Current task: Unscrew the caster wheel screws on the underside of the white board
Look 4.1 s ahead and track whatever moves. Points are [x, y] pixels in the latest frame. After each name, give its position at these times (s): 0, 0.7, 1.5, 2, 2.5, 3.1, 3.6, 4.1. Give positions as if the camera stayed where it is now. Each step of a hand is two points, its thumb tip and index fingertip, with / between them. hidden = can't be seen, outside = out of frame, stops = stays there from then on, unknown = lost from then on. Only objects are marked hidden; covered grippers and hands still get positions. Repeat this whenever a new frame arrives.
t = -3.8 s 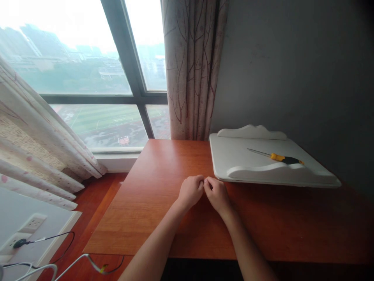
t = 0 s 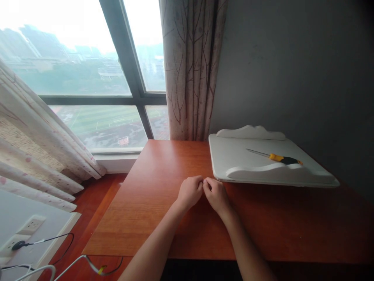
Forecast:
white board with caster wheels: [264, 156] [264, 156] [264, 156] [264, 156] [261, 157] [244, 161] [211, 168] [204, 169]
left hand: [200, 182]/[203, 190] [200, 182]/[202, 190] [201, 183]/[202, 190] [204, 182]/[210, 173] [223, 188]/[224, 172] [197, 187]/[202, 177] [155, 200]/[159, 187] [149, 203]/[152, 191]
right hand: [206, 182]/[206, 191] [205, 182]/[206, 191] [207, 181]/[207, 191] [335, 176]/[328, 172] [329, 175]/[322, 170] [312, 186]/[306, 180] [273, 196]/[269, 184] [254, 178]/[251, 171]

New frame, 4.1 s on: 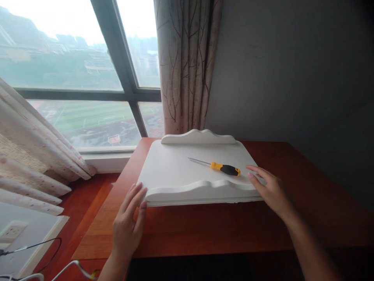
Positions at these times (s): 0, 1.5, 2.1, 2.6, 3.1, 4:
white board with caster wheels: [199, 166] [199, 166] [201, 167] [202, 156] [200, 168] [199, 173]
yellow and black screwdriver: [219, 167] [278, 198] [273, 201] stops
left hand: [144, 203]/[148, 190] [146, 167]/[145, 162] [150, 165]/[152, 167] unknown
right hand: [249, 174]/[245, 168] [274, 195]/[274, 195] [250, 163]/[249, 166] [262, 158]/[262, 155] [270, 165]/[260, 156] [263, 171]/[254, 159]

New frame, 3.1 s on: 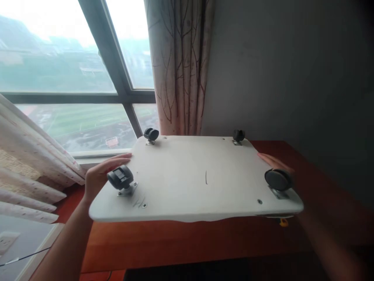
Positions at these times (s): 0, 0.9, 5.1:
left hand: [127, 172]/[128, 162] [137, 175]/[137, 168] [203, 217]/[211, 223]
right hand: [267, 166]/[258, 157] [261, 171]/[252, 160] unknown

